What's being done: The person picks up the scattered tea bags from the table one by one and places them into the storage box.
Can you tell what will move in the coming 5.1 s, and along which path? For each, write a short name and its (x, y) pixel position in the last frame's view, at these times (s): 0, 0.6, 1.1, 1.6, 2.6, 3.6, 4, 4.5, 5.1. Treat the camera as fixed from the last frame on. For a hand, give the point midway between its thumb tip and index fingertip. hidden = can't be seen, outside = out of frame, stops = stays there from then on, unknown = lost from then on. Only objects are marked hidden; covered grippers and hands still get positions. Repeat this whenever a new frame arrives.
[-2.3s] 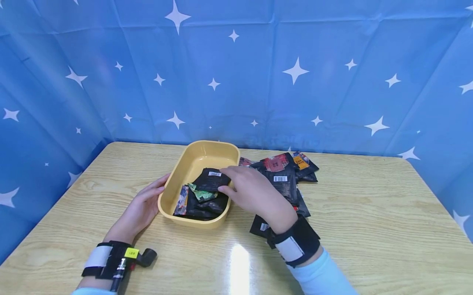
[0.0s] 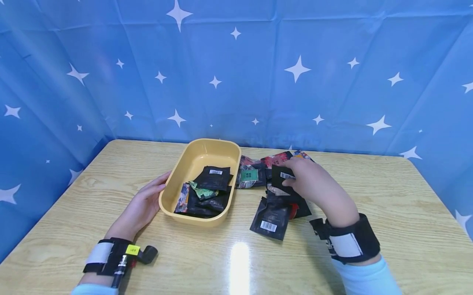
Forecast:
black tea bag with pink label: (284, 179) (280, 163) (253, 152) (227, 159) hidden (217, 187) stops
right hand: (279, 175) (270, 164) (255, 155) (228, 158) (194, 168) (230, 169) (253, 191) (261, 211) (263, 214)

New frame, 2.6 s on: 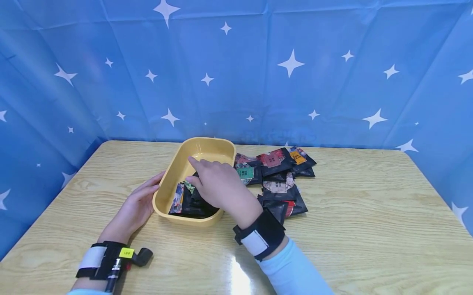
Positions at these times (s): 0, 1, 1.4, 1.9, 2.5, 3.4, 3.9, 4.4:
black tea bag with green label: (274, 211) (274, 211) (274, 211) (274, 211) (258, 223) (250, 182) (230, 153) (194, 161)
right hand: (188, 169) (224, 168) (248, 190) (257, 210) (259, 213) (257, 178) (238, 151) (204, 161)

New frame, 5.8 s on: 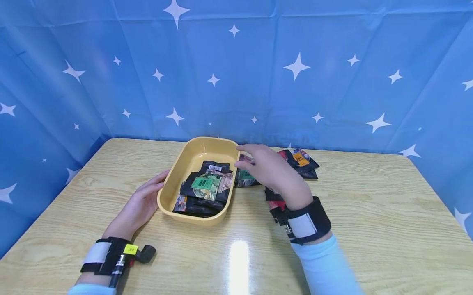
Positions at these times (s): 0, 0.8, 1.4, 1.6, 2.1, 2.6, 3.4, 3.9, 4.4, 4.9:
black tea bag with red label: (287, 157) (271, 162) (273, 160) (278, 152) (269, 145) (242, 142) (201, 179) (200, 177) (204, 178) (204, 178)
right hand: (234, 156) (262, 168) (267, 161) (274, 155) (274, 143) (247, 140) (198, 177) (203, 175) (216, 165) (245, 155)

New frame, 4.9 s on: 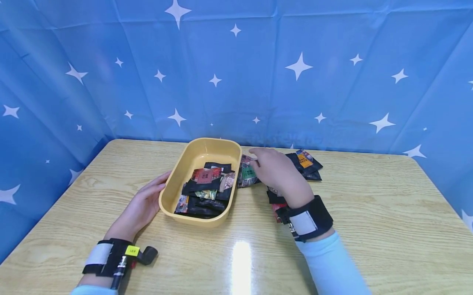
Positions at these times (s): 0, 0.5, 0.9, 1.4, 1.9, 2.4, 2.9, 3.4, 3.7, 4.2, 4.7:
black tea bag with barcode: (293, 160) (293, 160) (275, 166) (273, 162) (276, 150) (250, 144) (214, 160) (208, 170) (209, 168) (214, 165) (214, 165)
right hand: (247, 156) (269, 160) (274, 168) (278, 163) (282, 160) (252, 147) (224, 159) (208, 165) (216, 161) (251, 147) (277, 161)

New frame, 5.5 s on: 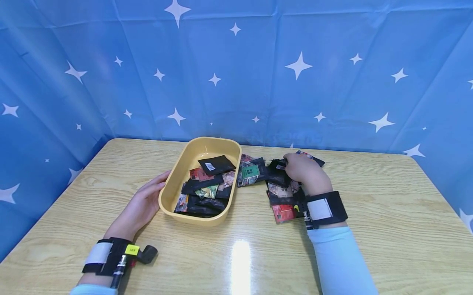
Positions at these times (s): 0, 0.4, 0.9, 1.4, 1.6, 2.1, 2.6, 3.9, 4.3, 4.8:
black tea bag with barcode: (279, 164) (281, 147) (258, 140) (226, 155) (212, 163) (202, 190) stops
right hand: (285, 160) (289, 149) (266, 143) (234, 158) (222, 166) (203, 173) (211, 170) (298, 160) (302, 164) (307, 152)

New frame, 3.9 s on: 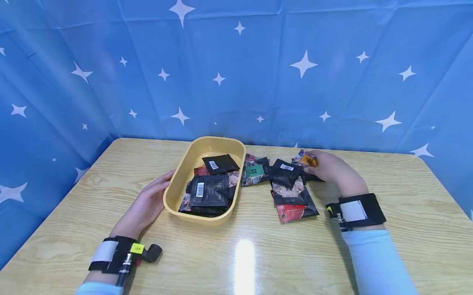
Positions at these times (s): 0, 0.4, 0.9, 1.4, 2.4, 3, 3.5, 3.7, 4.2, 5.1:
black tea bag with orange label: (309, 161) (309, 162) (315, 152) (309, 148) (221, 163) (214, 181) stops
right hand: (303, 160) (307, 164) (312, 152) (315, 150) (232, 162) (217, 176) (241, 161) (253, 158) (271, 162) (280, 171)

